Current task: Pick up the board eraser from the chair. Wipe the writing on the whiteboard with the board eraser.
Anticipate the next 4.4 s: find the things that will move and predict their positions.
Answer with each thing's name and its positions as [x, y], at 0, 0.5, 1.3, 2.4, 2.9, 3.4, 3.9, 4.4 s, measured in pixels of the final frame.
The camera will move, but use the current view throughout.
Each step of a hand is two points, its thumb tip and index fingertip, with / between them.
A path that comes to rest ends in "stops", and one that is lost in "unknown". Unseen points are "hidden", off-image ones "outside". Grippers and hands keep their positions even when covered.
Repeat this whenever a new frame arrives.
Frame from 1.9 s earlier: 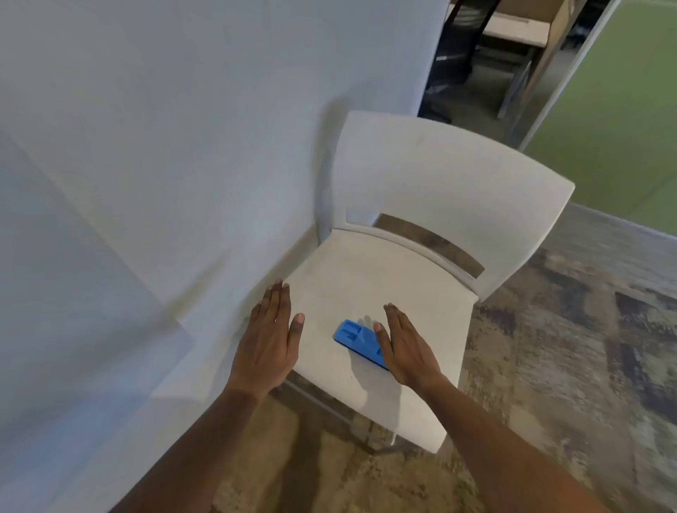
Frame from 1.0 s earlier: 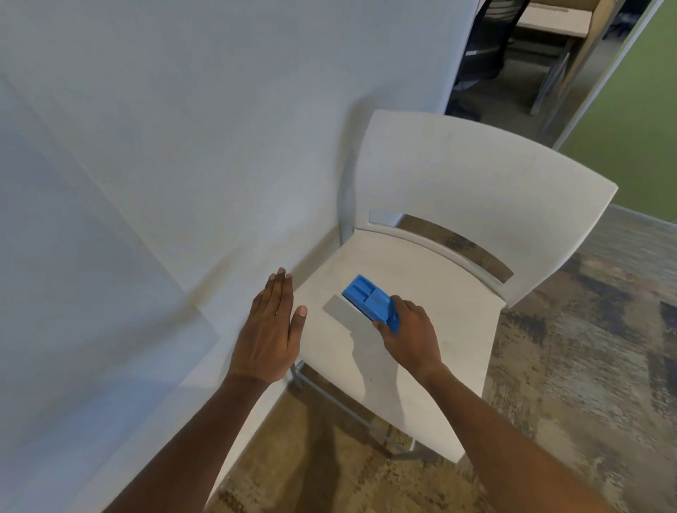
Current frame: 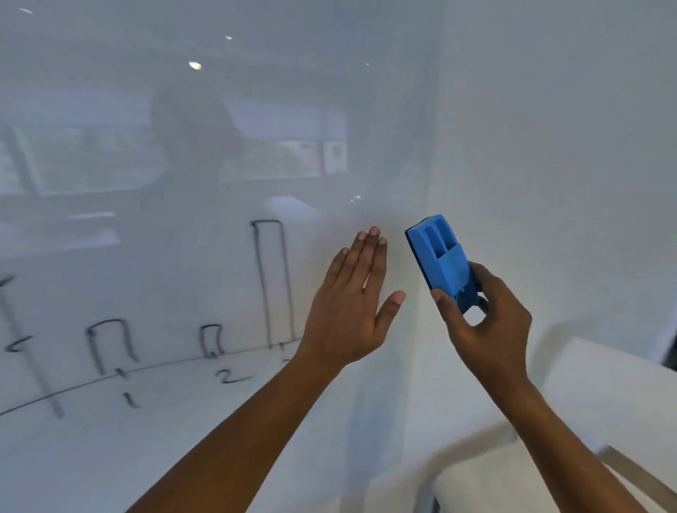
blue board eraser: [444, 262] [281, 153] [18, 46] outside outside outside outside outside
left hand: [391, 283]/[370, 235] [153, 181]/[101, 109] outside outside outside outside outside outside
right hand: [435, 290]/[460, 262] [287, 201]/[327, 160] [20, 109]/[96, 67] [211, 29]/outside outside outside outside outside

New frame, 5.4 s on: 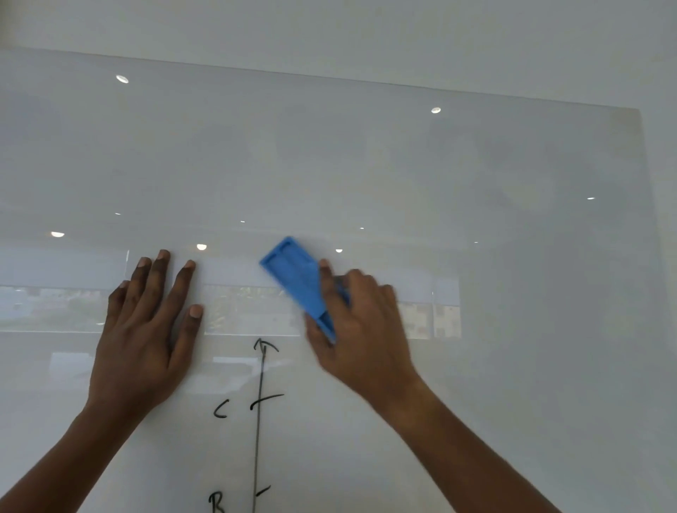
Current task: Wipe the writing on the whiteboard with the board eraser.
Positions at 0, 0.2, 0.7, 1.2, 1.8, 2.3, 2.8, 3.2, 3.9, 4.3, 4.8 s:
blue board eraser: [305, 285] [410, 210] [379, 243] [316, 323] [341, 292] [280, 330] [295, 336] [242, 485] [312, 392] [288, 418] [258, 483]
left hand: [189, 310]/[181, 262] [189, 308]/[181, 261] [189, 306]/[180, 260] [182, 305]/[179, 260] [183, 305]/[179, 260] [181, 304]/[179, 259] [182, 303]/[179, 260] [183, 304]/[179, 260] [182, 306]/[175, 263] [171, 444]/[164, 390] [171, 442]/[163, 390]
right hand: [328, 299]/[352, 251] [384, 234]/[427, 207] [371, 267]/[409, 233] [327, 335]/[343, 288] [327, 329]/[354, 283] [286, 356]/[307, 306] [296, 373]/[310, 321] [281, 466]/[273, 416] [327, 406]/[338, 357] [294, 442]/[316, 393] [270, 505]/[281, 453]

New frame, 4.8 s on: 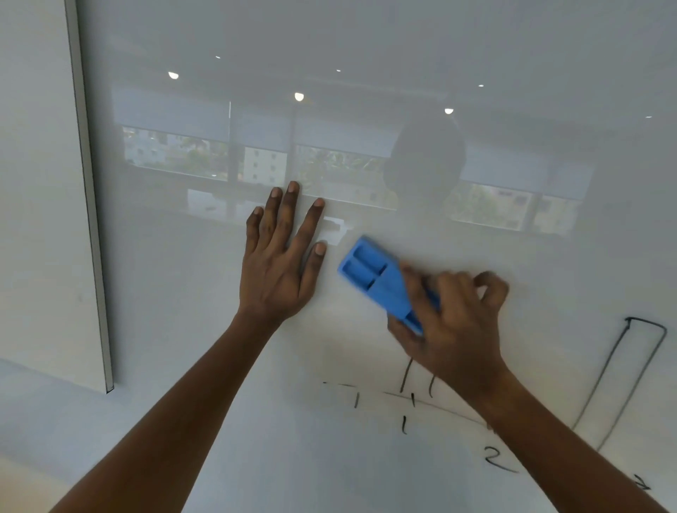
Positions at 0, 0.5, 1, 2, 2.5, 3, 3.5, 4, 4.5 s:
blue board eraser: [388, 285] [386, 313] [401, 350] [424, 429] [425, 398] [406, 411] [460, 429] [466, 433] [554, 386]
left hand: [314, 238]/[306, 194] [313, 238]/[306, 194] [313, 238]/[306, 195] [313, 237]/[305, 195] [313, 238]/[306, 195] [335, 251]/[324, 203] [406, 276]/[392, 229] stops
right hand: [397, 303]/[412, 266] [401, 329]/[407, 293] [422, 354]/[430, 319] [450, 423]/[441, 391] [446, 411]/[449, 376] [431, 427]/[434, 392] [477, 446]/[492, 412] [492, 459]/[495, 424] [564, 412]/[603, 390]

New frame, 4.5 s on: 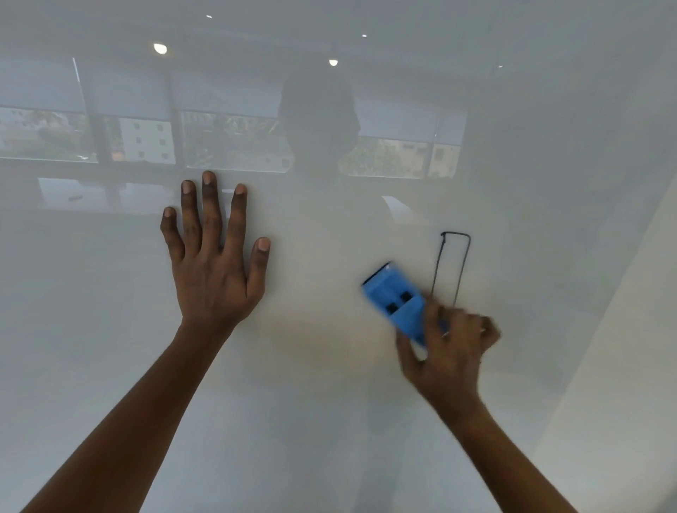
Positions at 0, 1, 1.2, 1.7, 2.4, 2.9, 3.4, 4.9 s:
blue board eraser: [403, 304] [397, 341] [409, 395] [406, 372] [472, 355] [437, 308] [483, 260] [384, 238]
left hand: [255, 234]/[225, 184] [305, 237]/[281, 186] stops
right hand: [411, 323]/[436, 297] [396, 364]/[421, 341] [422, 408]/[435, 382] [415, 388]/[439, 367] [454, 369]/[488, 363] [443, 321]/[482, 307] [459, 275]/[505, 262] [394, 259]/[430, 229]

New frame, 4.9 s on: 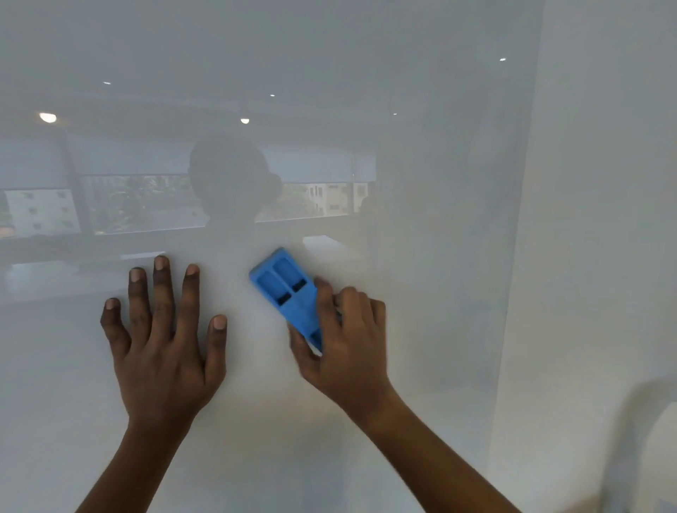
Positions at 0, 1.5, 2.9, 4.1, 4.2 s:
blue board eraser: [295, 296] [446, 175] [447, 72] [250, 32] [324, 5]
left hand: [211, 315]/[177, 267] [145, 219]/[94, 159] [126, 136]/[54, 63] [115, 138]/[59, 68] [117, 138]/[62, 67]
right hand: [308, 315]/[338, 280] [420, 182]/[453, 194] [422, 83]/[478, 72] [253, 66]/outside [334, 41]/outside

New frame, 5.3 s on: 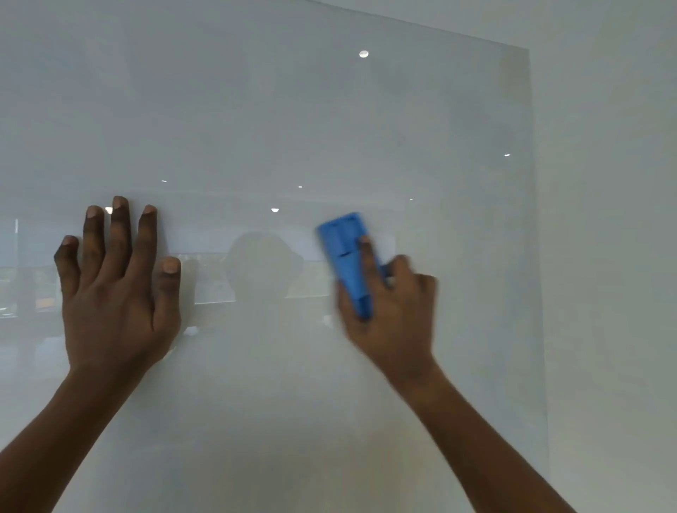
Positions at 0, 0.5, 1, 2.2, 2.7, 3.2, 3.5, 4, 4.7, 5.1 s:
blue board eraser: [352, 262] [364, 308] [447, 356] [347, 321] [383, 251] [161, 277] [182, 366] [249, 241] [197, 485] [383, 344]
left hand: [160, 258]/[137, 208] [165, 258]/[135, 210] [166, 258]/[139, 211] [159, 262]/[127, 213] [69, 315]/[32, 259] [52, 317]/[29, 260] [41, 318]/[28, 261] [50, 314]/[30, 260] [50, 316]/[29, 262] [59, 315]/[30, 262]
right hand: [348, 279]/[375, 237] [338, 340]/[376, 303] [432, 368]/[470, 341] [337, 341]/[381, 296] [366, 264]/[417, 244] [163, 302]/[198, 247] [209, 381]/[226, 327] [236, 263]/[281, 220] [231, 486]/[214, 433] [355, 371]/[400, 338]

